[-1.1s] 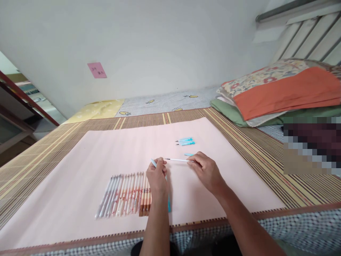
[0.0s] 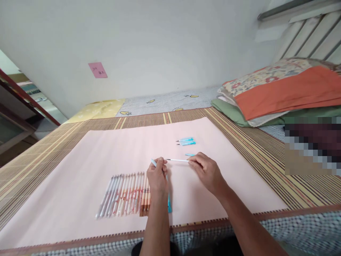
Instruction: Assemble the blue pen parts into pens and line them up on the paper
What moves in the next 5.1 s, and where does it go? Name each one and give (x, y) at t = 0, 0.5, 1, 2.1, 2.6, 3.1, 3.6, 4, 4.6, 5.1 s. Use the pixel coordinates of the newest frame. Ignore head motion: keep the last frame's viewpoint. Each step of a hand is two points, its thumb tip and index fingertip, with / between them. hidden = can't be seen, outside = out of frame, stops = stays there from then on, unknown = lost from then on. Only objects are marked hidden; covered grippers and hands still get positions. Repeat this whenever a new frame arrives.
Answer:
white pen refill: (180, 161) (180, 161) (180, 160) (178, 165) (189, 153) (189, 155) (184, 160) (186, 161) (194, 161) (183, 150)
pale blue pen front barrel: (156, 165) (156, 165) (155, 166) (158, 162) (176, 163) (174, 160) (163, 157) (165, 159) (185, 165) (181, 161)
left hand: (164, 156)/(163, 160) (164, 156)/(164, 161) (163, 157)/(162, 161) (152, 156)/(156, 154) (178, 163)/(179, 160) (173, 158)/(172, 156) (161, 155)/(159, 159) (164, 155)/(159, 158) (186, 165)/(182, 167) (185, 163)/(184, 162)
right hand: (192, 161)/(189, 165) (191, 161)/(188, 165) (191, 161)/(189, 165) (186, 168)/(184, 172) (197, 158)/(194, 160) (197, 159)/(194, 161) (194, 163)/(191, 166) (195, 162)/(192, 164) (198, 156)/(193, 158) (198, 155)/(195, 150)

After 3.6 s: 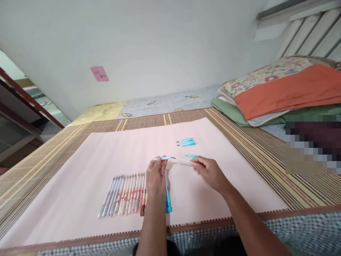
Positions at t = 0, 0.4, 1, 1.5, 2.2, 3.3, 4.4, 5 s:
white pen refill: (184, 161) (185, 162) (193, 161) (182, 151) (183, 149) hidden hidden hidden
pale blue pen front barrel: (163, 158) (164, 159) (184, 165) (180, 162) (178, 158) (185, 162) (185, 163) (183, 164)
turquoise pen top barrel: (192, 156) (192, 156) (192, 156) (192, 156) (199, 147) (199, 153) (197, 149) (196, 148)
left hand: (160, 156)/(159, 160) (163, 156)/(159, 159) (185, 165)/(182, 168) (184, 164)/(183, 162) (177, 161)/(181, 158) (181, 163)/(187, 165) (188, 163)/(188, 169) (189, 164)/(188, 167)
right hand: (193, 163)/(190, 166) (194, 163)/(191, 165) (197, 156)/(192, 159) (197, 155)/(194, 151) (201, 150)/(200, 148) (199, 152)/(196, 151) (190, 156)/(187, 157) (189, 155)/(186, 156)

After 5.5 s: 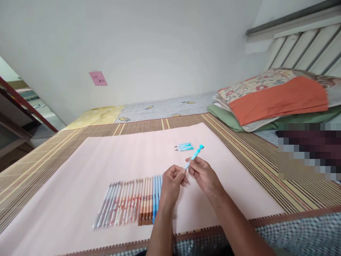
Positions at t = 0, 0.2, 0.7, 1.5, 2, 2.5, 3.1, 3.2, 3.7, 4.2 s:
pale blue pen front barrel: (186, 168) (181, 169) (180, 169) (170, 165) (173, 167) (167, 165) (171, 181) (173, 181) (168, 186) (168, 186)
turquoise pen top barrel: (197, 153) (196, 154) (196, 155) (190, 152) (194, 162) (189, 170) (182, 203) (180, 204) (170, 208) (170, 208)
left hand: (187, 168)/(186, 174) (186, 168)/(184, 172) (185, 169)/(185, 172) (175, 164)/(175, 166) (177, 166)/(176, 169) (170, 163)/(170, 167) (145, 162)/(146, 163) (143, 163)/(144, 164) (147, 163)/(148, 164) (149, 164)/(149, 164)
right hand: (190, 160)/(186, 161) (189, 159)/(186, 160) (189, 159)/(185, 160) (181, 163)/(180, 169) (202, 153)/(192, 156) (201, 159)/(185, 164) (173, 194)/(178, 191) (173, 195)/(174, 186) (171, 196)/(170, 185) (179, 220)/(174, 218)

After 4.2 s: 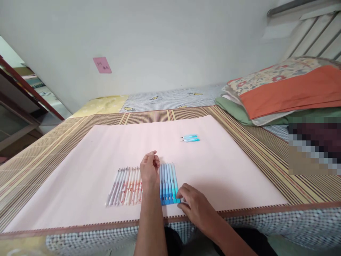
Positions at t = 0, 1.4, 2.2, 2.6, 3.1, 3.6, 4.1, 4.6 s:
white pen refill: (189, 141) (189, 141) (189, 141) (189, 141) (191, 145) stops
pale blue pen front barrel: hidden hidden (189, 138) (189, 138) (193, 143) (194, 144) (187, 148) (172, 153)
turquoise pen top barrel: (193, 141) (193, 141) (193, 141) (195, 145) (197, 151) stops
left hand: (156, 151)/(155, 152) (158, 152)/(157, 152) (159, 151)/(158, 152) (158, 151)/(158, 152) (159, 151)/(159, 152) (160, 152)/(160, 152) (178, 151)/(177, 152) (171, 153)/(170, 155)
right hand: (183, 203)/(179, 202) (181, 205)/(174, 200) (199, 157)/(195, 155) (193, 144)/(189, 139) (203, 146)/(197, 142) (200, 147)/(196, 147) (192, 150)/(188, 151) (199, 146)/(196, 148)

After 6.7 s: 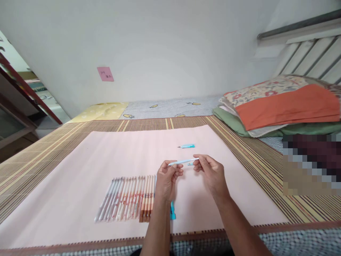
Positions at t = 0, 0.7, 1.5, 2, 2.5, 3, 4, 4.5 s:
white pen refill: (193, 160) (194, 160) (192, 164) (196, 158) (184, 151) (191, 154) (196, 161) (195, 165)
pale blue pen front barrel: (179, 162) (179, 163) (182, 166) (186, 165) (178, 160) (183, 161) (185, 166) (186, 168)
turquoise pen top barrel: (191, 165) (191, 165) hidden hidden (197, 165) (209, 155) (220, 157) (217, 161)
left hand: (179, 164)/(175, 164) (178, 163)/(176, 167) (180, 162)/(180, 175) (186, 169)/(185, 171) (179, 165)/(179, 165) (182, 166)/(182, 166) (185, 170)/(184, 168) (183, 168)/(185, 171)
right hand: (200, 155)/(194, 156) (200, 156)/(195, 160) (196, 160)/(191, 163) (206, 155)/(197, 151) (197, 166)/(195, 166) (207, 156)/(206, 155) (214, 159)/(213, 156) (209, 163)/(207, 160)

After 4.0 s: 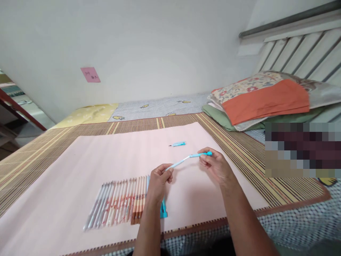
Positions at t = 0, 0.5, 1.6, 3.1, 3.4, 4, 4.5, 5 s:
pale blue pen front barrel: (175, 165) (176, 166) (176, 167) (174, 166) (174, 166) (169, 165) (167, 165) (172, 167)
turquoise pen top barrel: (201, 154) (198, 158) (193, 153) (190, 153) (190, 153) (186, 154) (185, 153) (193, 159)
right hand: (201, 155)/(200, 153) (197, 160)/(195, 157) (184, 154)/(187, 163) (182, 156)/(181, 160) (183, 156)/(180, 156) (180, 156)/(177, 159) (177, 158)/(174, 158) (196, 149)/(181, 157)

